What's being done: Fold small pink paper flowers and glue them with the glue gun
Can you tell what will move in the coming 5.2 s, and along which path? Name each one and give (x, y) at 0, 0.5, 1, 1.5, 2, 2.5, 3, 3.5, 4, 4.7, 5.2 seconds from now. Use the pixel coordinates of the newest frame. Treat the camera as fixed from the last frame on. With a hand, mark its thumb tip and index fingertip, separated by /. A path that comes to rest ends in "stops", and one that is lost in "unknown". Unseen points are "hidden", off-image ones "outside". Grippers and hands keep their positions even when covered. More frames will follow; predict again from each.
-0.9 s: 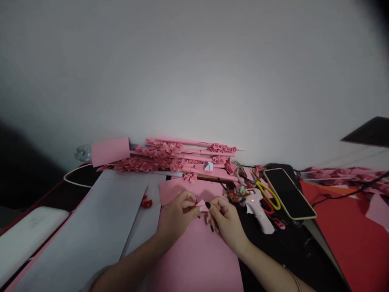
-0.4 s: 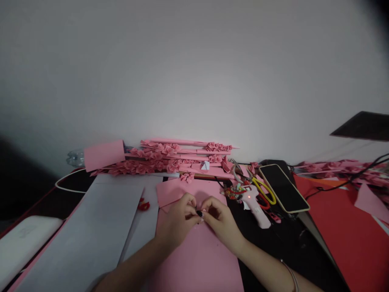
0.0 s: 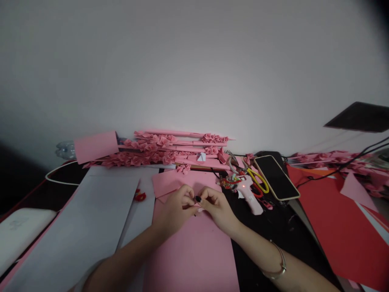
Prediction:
small folded pink paper: (198, 204) (201, 204) (203, 204) (203, 207) (203, 210) (203, 213) (204, 215) (204, 214) (206, 215) stops
left hand: (199, 208)/(192, 201) (203, 207)/(199, 199) (202, 203)/(202, 202) (206, 208)/(204, 200) (208, 214)/(205, 210) (207, 218)/(204, 206) (206, 218)/(203, 205) (208, 215)/(203, 204) (206, 218)/(203, 204) stops
right hand: (198, 198)/(203, 206) (205, 203)/(209, 210) (209, 201)/(211, 212) (207, 212)/(207, 205) (207, 218)/(207, 216) (205, 207)/(211, 212) (207, 207)/(210, 213) (207, 207)/(211, 214) (206, 202)/(211, 208) (205, 207)/(214, 217) (204, 207)/(211, 219)

